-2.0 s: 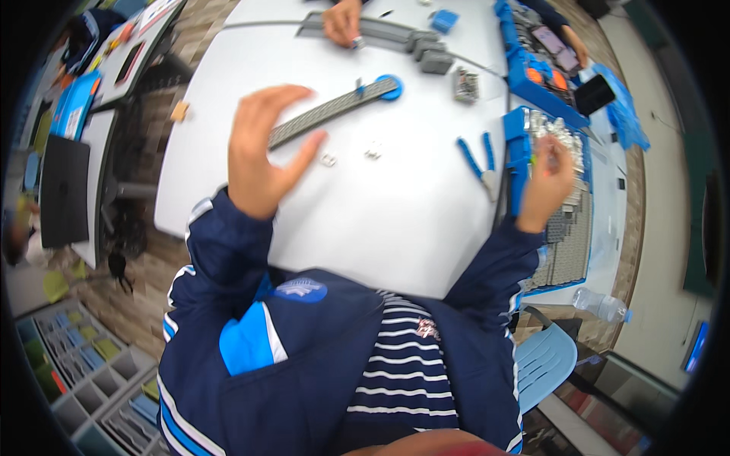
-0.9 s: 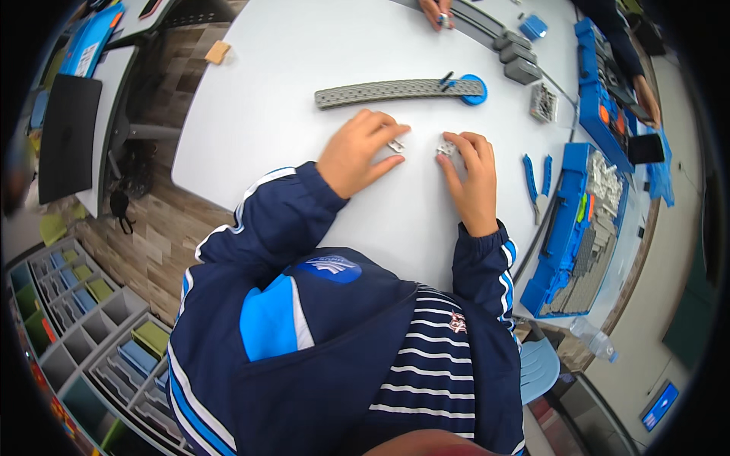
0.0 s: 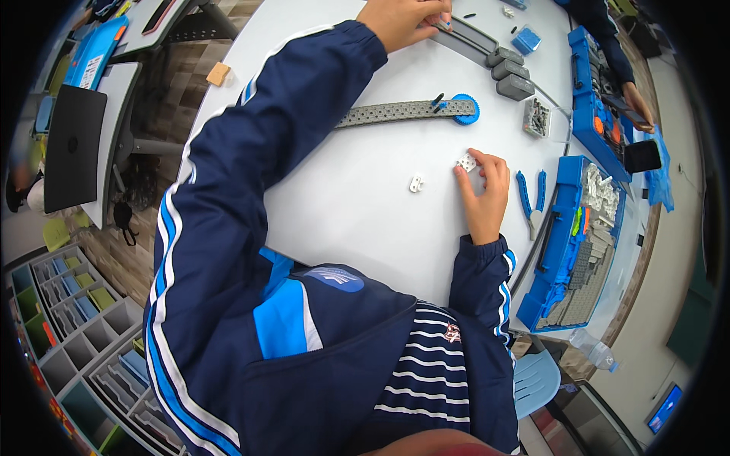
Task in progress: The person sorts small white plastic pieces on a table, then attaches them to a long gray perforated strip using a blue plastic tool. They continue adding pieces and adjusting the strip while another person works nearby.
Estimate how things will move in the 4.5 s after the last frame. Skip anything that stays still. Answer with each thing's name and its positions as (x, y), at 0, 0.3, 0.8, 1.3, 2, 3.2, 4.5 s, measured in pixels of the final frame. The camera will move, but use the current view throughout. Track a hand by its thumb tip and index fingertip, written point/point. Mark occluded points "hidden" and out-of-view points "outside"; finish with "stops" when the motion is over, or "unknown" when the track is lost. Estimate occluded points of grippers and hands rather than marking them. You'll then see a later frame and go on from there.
long gray perforated strip with blue gear: (405, 109) (405, 109) (405, 109) (405, 109) (422, 111) stops
white connector with blue pins: (445, 24) (441, 19) (339, 76) (329, 121) (332, 123) (328, 124) (328, 113)
left hand: (439, 25)/(445, 13) (438, 19)/(436, 13) (326, 71)/(328, 67) (317, 111)/(318, 114) (319, 112)/(321, 115) (321, 109)/(327, 114) (321, 113)/(326, 107)
right hand: (460, 171)/(472, 154) (460, 170)/(471, 154) (464, 165)/(473, 151) (365, 125)/(363, 111) (333, 113)/(338, 110) (341, 111)/(343, 112) (348, 121)/(353, 97)

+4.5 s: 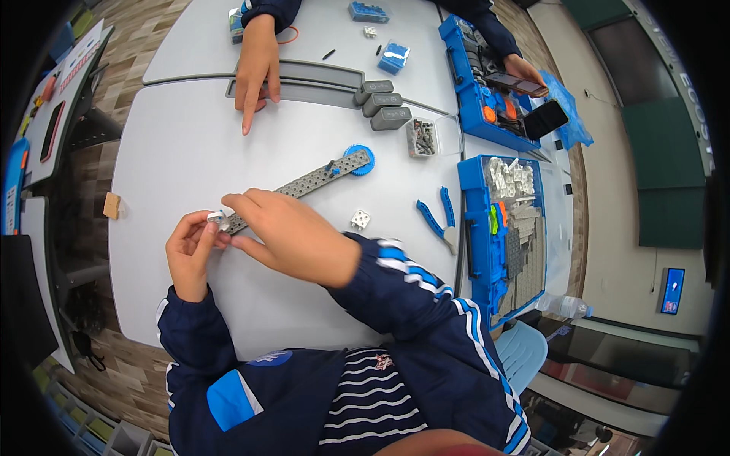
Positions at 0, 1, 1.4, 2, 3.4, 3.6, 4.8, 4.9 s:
long gray perforated strip with blue gear: (302, 186) (290, 193) stops
white connector with blue pins: (218, 219) (211, 221) (212, 223) (221, 228) (214, 221) (218, 220) (239, 226) (237, 222)
blue-handled pliers: (445, 227) (445, 227) (440, 218) (405, 223) (425, 217) (414, 227) (406, 232) (406, 232)
left hand: (211, 224)/(214, 214) (206, 227)/(208, 215) (210, 228)/(210, 217) (216, 231)/(218, 220) (204, 220)/(215, 215) (209, 220)/(217, 212) (230, 217)/(233, 218) (229, 217)/(232, 218)
right hand: (234, 235)/(230, 208) (462, 171)/(472, 160) (430, 225)/(453, 197) (391, 235)/(423, 198) (417, 212)/(438, 191) (416, 210)/(431, 193) (375, 220)/(370, 207) (356, 226)/(349, 213)

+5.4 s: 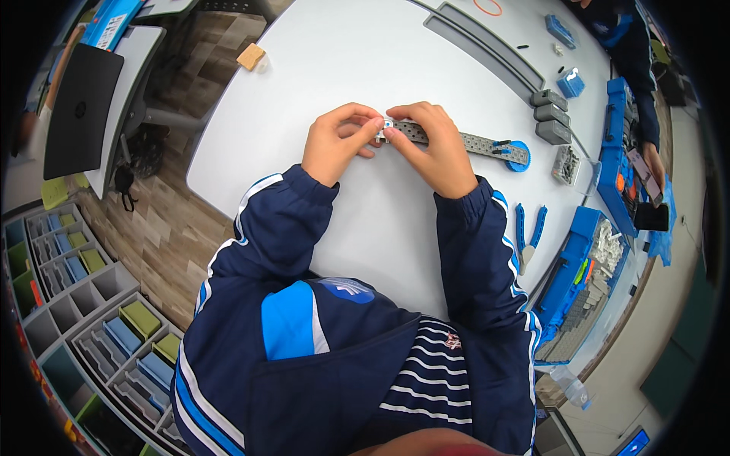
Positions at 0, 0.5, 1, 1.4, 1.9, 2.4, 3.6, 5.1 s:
long gray perforated strip with blue gear: (469, 142) (470, 143) (476, 132) (493, 138) (481, 135) (478, 141) (455, 142) (467, 142)
white connector with blue pins: (384, 129) (392, 133) (412, 139) (412, 143) (404, 144) (393, 140) (374, 136) (392, 130)
left hand: (380, 122)/(380, 120) (382, 127)/(387, 121) (403, 154)/(408, 121) (402, 154)/(411, 127) (395, 153)/(400, 133) (385, 147)/(388, 131) (372, 127)/(377, 126) (394, 150)/(398, 123)
right hand: (393, 134)/(395, 117) (399, 138)/(397, 122) (420, 145)/(421, 123) (426, 151)/(425, 125) (418, 151)/(417, 132) (404, 154)/(408, 128) (556, 180)/(571, 166) (552, 145)/(549, 127)

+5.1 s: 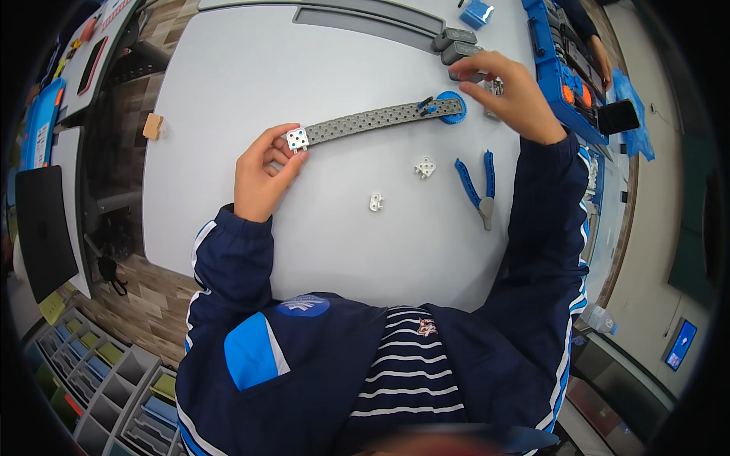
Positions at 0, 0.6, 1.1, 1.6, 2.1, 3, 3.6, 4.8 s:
white connector with blue pins: (297, 140) (296, 138) (307, 133) stops
small black pin: hidden hidden outside (310, 123) stops
small black pin: hidden hidden hidden hidden hidden (320, 77) (320, 77) (299, 134)
left hand: (306, 158)/(300, 130) (300, 154)/(300, 130) (293, 144)/(300, 123) (297, 134)/(309, 130) stops
right hand: (469, 84)/(458, 67) outside outside (307, 121)/(305, 114) (309, 122)/(309, 118) (311, 125)/(306, 119) (354, 57)/(363, 42) (313, 127)/(309, 123)

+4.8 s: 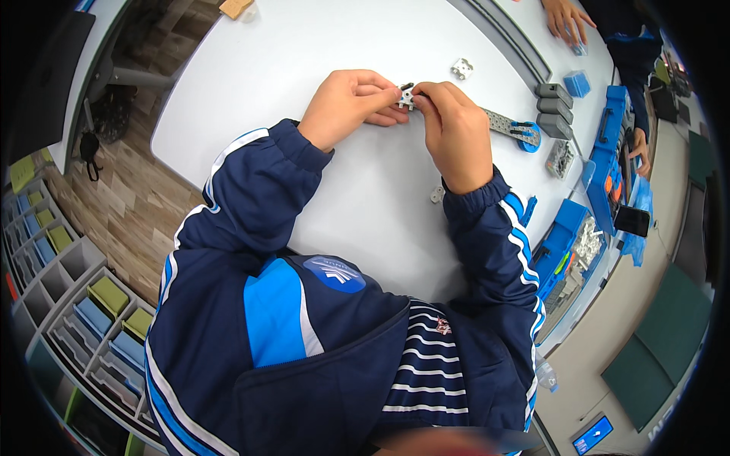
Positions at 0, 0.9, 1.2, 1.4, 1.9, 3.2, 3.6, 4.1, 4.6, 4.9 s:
long gray perforated strip with blue gear: (493, 121) (449, 104) (434, 101) (431, 99) (434, 101) (480, 109) (494, 126) (482, 90) (473, 104) (514, 141)
white connector with blue pins: (406, 100) (391, 90) (389, 86) (387, 89) (388, 87) hidden (419, 66) (453, 54) (444, 70) (432, 73)
white perforated connector block: (461, 68) (461, 68) (460, 68) (456, 66) (458, 67) (430, 86) (448, 71) (503, 55) (468, 64) (459, 69)
small black pin: (406, 87) (386, 79) (385, 76) (383, 78) (382, 78) hidden hidden hidden hidden hidden
left hand: (397, 89)/(401, 96) (386, 86)/(384, 87) (388, 88)/(383, 85) (386, 92)/(382, 85) (386, 94)/(383, 86) (384, 63)/(394, 67) (424, 44)/(423, 61) (456, 32)/(452, 46) (439, 57)/(443, 63) (430, 61)/(437, 58)
right hand: (421, 98)/(419, 91) (440, 73)/(453, 57) (435, 67)/(454, 58) (431, 67)/(451, 59) (432, 67)/(452, 61) (408, 91)/(422, 62) (423, 80)/(430, 68) (488, 51)/(481, 33) (465, 61)/(455, 50) (455, 62)/(449, 54)

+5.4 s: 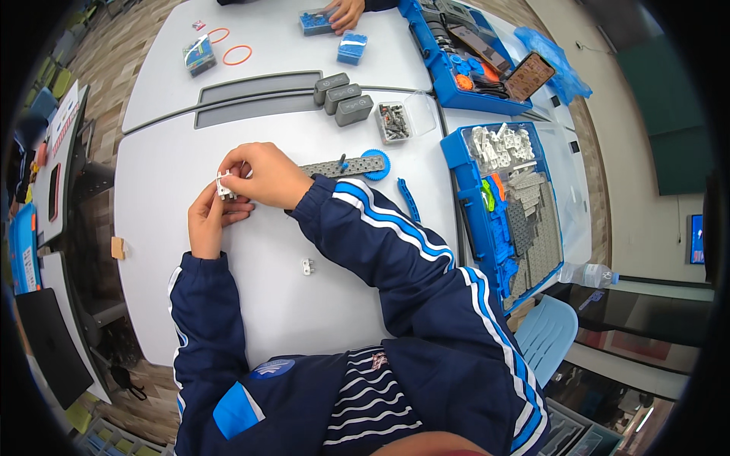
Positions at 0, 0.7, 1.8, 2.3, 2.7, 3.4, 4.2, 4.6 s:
left hand: (220, 188)/(231, 177) (207, 193)/(220, 189) (208, 188)/(220, 186) (210, 186)/(222, 185) (203, 188)/(213, 188) stops
right hand: (224, 182)/(225, 175) (216, 188)/(218, 181) (221, 181)/(222, 174) (229, 165)/(216, 162) (233, 176)/(211, 175) (230, 176)/(210, 176) (229, 183)/(210, 178) (222, 183)/(212, 175)

